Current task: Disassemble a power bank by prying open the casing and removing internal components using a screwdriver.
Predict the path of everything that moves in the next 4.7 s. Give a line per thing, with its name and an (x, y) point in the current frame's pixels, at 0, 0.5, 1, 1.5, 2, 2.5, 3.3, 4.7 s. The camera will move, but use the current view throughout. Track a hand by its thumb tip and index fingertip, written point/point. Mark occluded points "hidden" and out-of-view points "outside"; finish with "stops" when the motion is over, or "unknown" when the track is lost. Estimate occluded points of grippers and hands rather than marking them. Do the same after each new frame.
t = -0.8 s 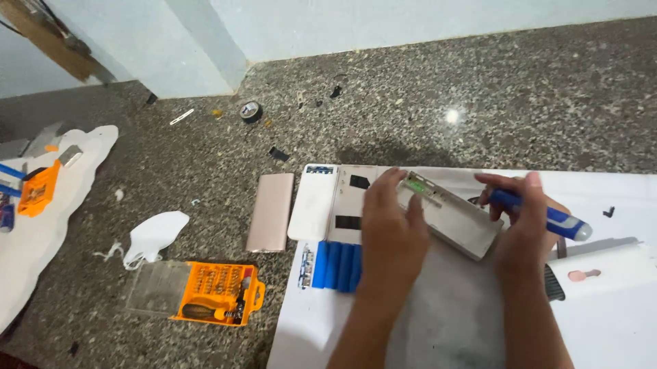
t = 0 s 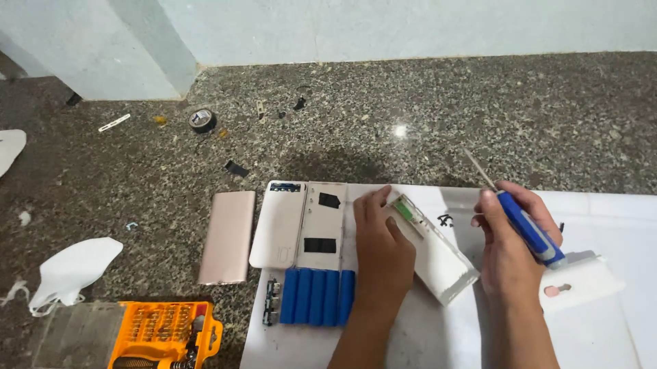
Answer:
white power bank casing with green circuit board: (431, 249) (433, 272) stops
blue and grey screwdriver: (515, 212) (522, 209) (492, 217) (506, 213) (512, 216) (516, 220) (500, 222) (493, 225)
left hand: (388, 219)/(393, 188) (402, 222)/(414, 204) (403, 226)/(417, 209) (406, 223)/(418, 211) stops
right hand: (487, 192)/(498, 183) (505, 189)/(489, 210) (458, 199)/(456, 218) (473, 193)/(462, 226) (481, 191)/(465, 227) (489, 190)/(469, 222) (465, 195)/(455, 227) (467, 200)/(452, 229)

